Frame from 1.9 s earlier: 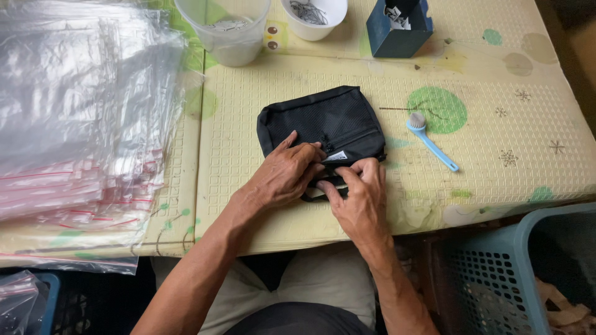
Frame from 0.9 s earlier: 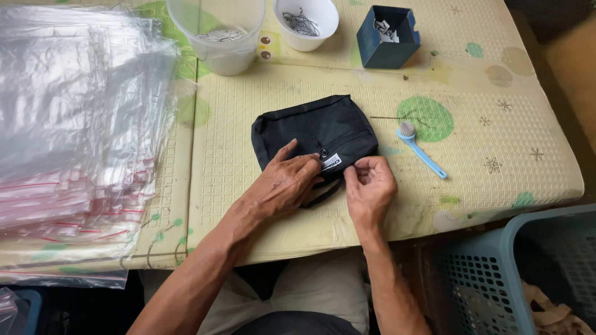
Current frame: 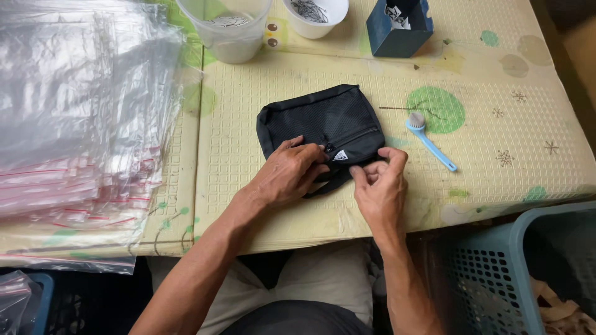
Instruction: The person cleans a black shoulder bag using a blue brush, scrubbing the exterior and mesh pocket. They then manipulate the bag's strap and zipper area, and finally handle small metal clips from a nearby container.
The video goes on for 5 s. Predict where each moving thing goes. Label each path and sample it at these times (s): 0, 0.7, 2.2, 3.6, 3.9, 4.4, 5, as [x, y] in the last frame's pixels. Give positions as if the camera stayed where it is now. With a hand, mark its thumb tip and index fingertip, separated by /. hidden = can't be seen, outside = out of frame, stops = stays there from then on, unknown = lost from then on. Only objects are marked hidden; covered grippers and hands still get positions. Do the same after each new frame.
left hand: [326, 171]/[321, 164] [320, 183]/[317, 166] [307, 201]/[307, 178] [302, 199]/[298, 192] stops
right hand: [356, 169]/[380, 155] [354, 164]/[359, 169] [344, 182]/[343, 183] [359, 159]/[367, 156] [347, 164]/[347, 157] [351, 170]/[353, 156] [355, 167]/[360, 155]

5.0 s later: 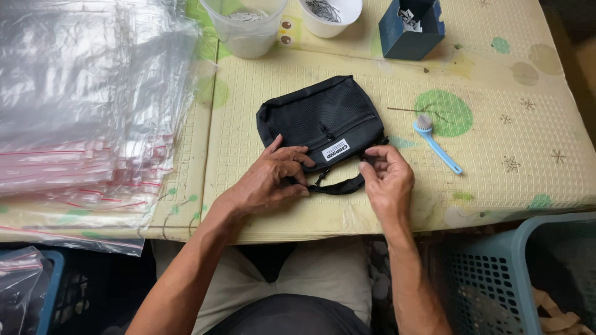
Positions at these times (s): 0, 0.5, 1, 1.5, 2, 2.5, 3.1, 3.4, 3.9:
left hand: [309, 192]/[305, 188] [310, 193]/[305, 189] [310, 193]/[305, 189] [308, 194]/[305, 189] [309, 194]/[306, 189] [304, 193]/[302, 185] [348, 177]/[343, 169] [360, 173]/[352, 159] [359, 171]/[369, 159]
right hand: [362, 165]/[368, 153] [352, 164]/[357, 157] [367, 158]/[381, 151] [364, 151]/[369, 149] [375, 140]/[377, 131] [376, 140]/[382, 132] [360, 168]/[378, 149] [364, 166]/[381, 150] [375, 163]/[386, 151]

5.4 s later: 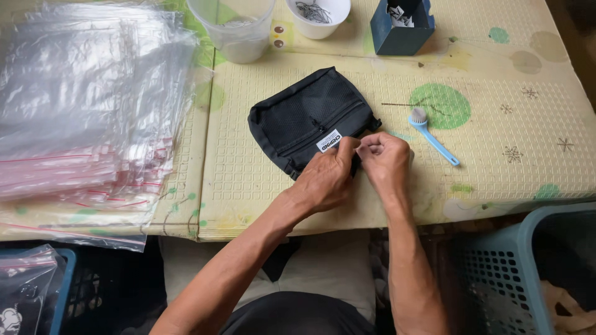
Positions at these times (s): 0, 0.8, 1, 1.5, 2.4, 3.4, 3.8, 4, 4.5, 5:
black shoulder bag: [313, 124] [307, 118] [303, 118] [311, 123] [312, 122] [312, 125] [313, 127] [316, 126] [313, 124] [311, 126]
left hand: [345, 179]/[354, 150] [293, 178]/[301, 170] [292, 177]/[297, 175] [297, 172]/[287, 176] [294, 179]/[294, 177] [297, 178]/[291, 176] [329, 158]/[316, 149] [356, 151]/[356, 138] [353, 147]/[353, 139] [347, 141]/[357, 134]
right hand: [361, 142]/[361, 141] [366, 119]/[367, 105] [364, 113]/[354, 91] [371, 117]/[371, 115] [315, 165]/[323, 150] [361, 138]/[363, 134] [378, 144]/[379, 146] [366, 146]/[373, 150] [368, 145]/[369, 142] [374, 135]/[384, 123]

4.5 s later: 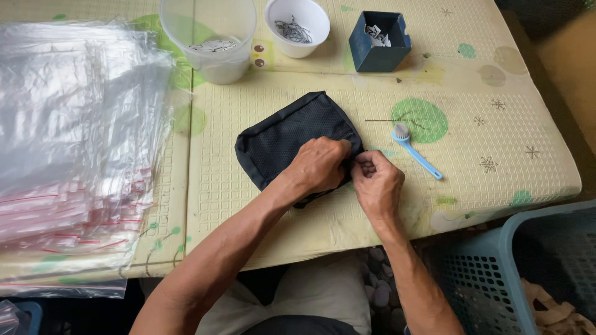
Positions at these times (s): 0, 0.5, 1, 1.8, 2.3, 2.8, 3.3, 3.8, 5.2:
black shoulder bag: [299, 146] [295, 148] [293, 155] [297, 157] [297, 155] [298, 157] [299, 158] [299, 159] [300, 163]
left hand: [340, 168]/[340, 160] [334, 162]/[343, 155] [335, 172]/[345, 160] [335, 170]/[345, 161] [337, 171]/[347, 162] [339, 173]/[346, 165] [339, 181]/[346, 169] stops
right hand: [355, 165]/[355, 162] [360, 154]/[369, 144] [357, 164]/[356, 146] [352, 182]/[359, 179] [355, 175]/[352, 175] [343, 179]/[347, 171] [350, 176]/[347, 173] [345, 183]/[361, 175] [359, 172]/[361, 176]

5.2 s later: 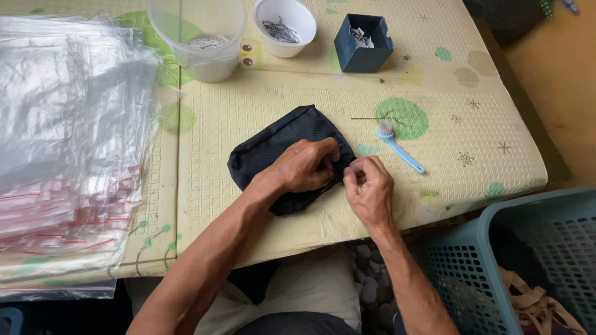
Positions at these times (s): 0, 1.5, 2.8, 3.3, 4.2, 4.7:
black shoulder bag: [292, 158] [295, 158] [293, 149] [298, 146] stops
thin tag string with metal pin: hidden hidden [281, 11] [287, 78] [281, 97] [277, 99]
left hand: [328, 174]/[335, 162] [321, 175]/[312, 131] [321, 130]/[309, 103] [282, 68]/[276, 63] [276, 80]/[265, 74] [273, 77]/[263, 70]
right hand: [348, 167]/[350, 171] [310, 160]/[314, 131] [294, 2]/[284, 2] [300, 61]/[294, 57] [282, 102]/[278, 100] [278, 102]/[276, 103]

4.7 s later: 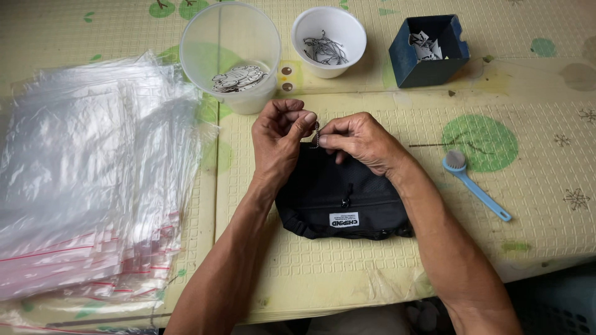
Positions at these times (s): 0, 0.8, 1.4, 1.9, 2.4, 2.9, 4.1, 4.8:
thin tag string with metal pin: [317, 137] [318, 133] [322, 135] [322, 138] [316, 142] [318, 142] [320, 120] [323, 124]
left hand: [312, 113]/[301, 104] [311, 114]/[298, 98] [302, 114]/[296, 91] [318, 136]/[318, 122] [310, 130]/[301, 125] [312, 135]/[304, 124] [311, 118]/[298, 105] [321, 125]/[310, 110]
right hand: [317, 141]/[315, 141] [315, 133]/[318, 142] [320, 139]/[321, 144] [320, 142]/[324, 149] [319, 150]/[323, 155] [324, 148]/[329, 155] [325, 115]/[323, 121] [327, 119]/[323, 123]

